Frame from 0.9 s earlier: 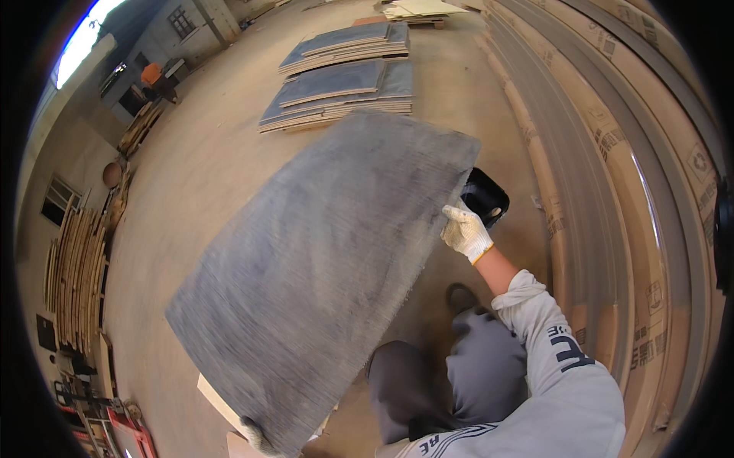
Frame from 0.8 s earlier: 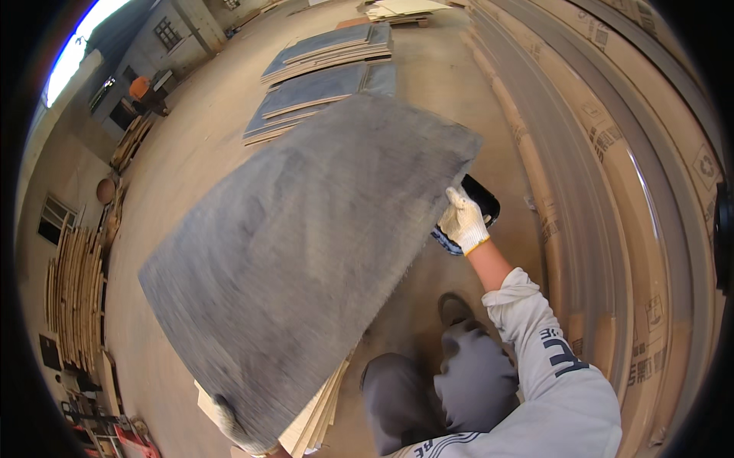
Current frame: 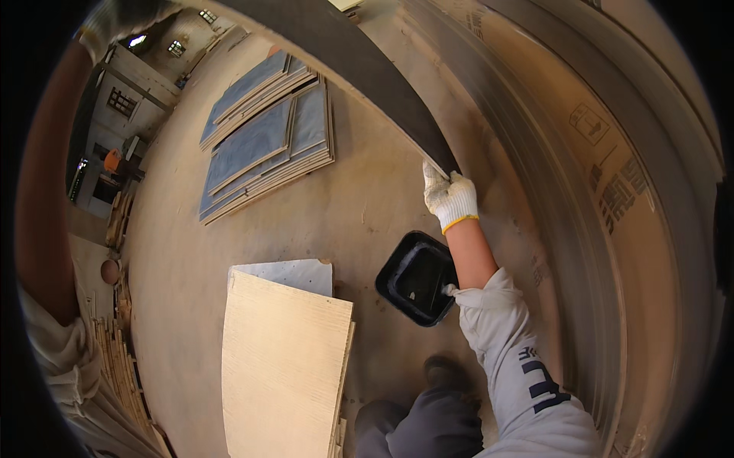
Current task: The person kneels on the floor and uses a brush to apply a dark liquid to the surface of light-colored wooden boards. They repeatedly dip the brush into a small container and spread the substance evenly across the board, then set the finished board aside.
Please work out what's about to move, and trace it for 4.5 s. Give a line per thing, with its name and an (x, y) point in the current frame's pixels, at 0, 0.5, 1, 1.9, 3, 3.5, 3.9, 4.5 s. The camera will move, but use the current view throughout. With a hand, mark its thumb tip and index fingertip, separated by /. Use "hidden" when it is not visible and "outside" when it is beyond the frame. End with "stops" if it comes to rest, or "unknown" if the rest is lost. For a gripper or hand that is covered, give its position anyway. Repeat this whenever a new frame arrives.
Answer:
dark-stained wooden board: (350, 63) (428, 6) (464, 9) (434, 102) stops
wide paint brush: (445, 290) (445, 290) (445, 290) (446, 278) (435, 282) (428, 277) (422, 282) (423, 290)
right hand: (453, 170)/(441, 154) (464, 157)/(457, 142) (480, 174)/(461, 163) (454, 271)/(457, 266) (446, 282)/(452, 279) (455, 286)/(456, 280) (443, 284)/(448, 274) (438, 281)/(440, 273)

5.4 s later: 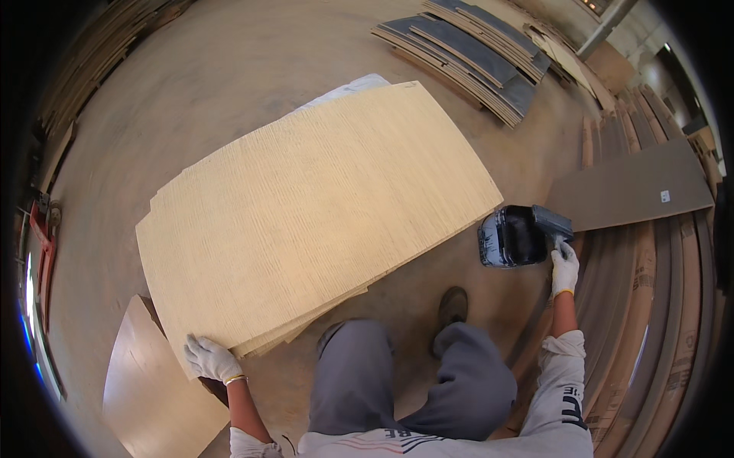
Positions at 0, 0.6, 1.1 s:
wide paint brush: (554, 227) (285, 218) (367, 193)
left hand: (199, 339)/(187, 337) (202, 340)/(192, 331) (213, 336)/(192, 323)
right hand: (556, 251)/(561, 242) (314, 241)/(313, 221) (391, 213)/(387, 198)

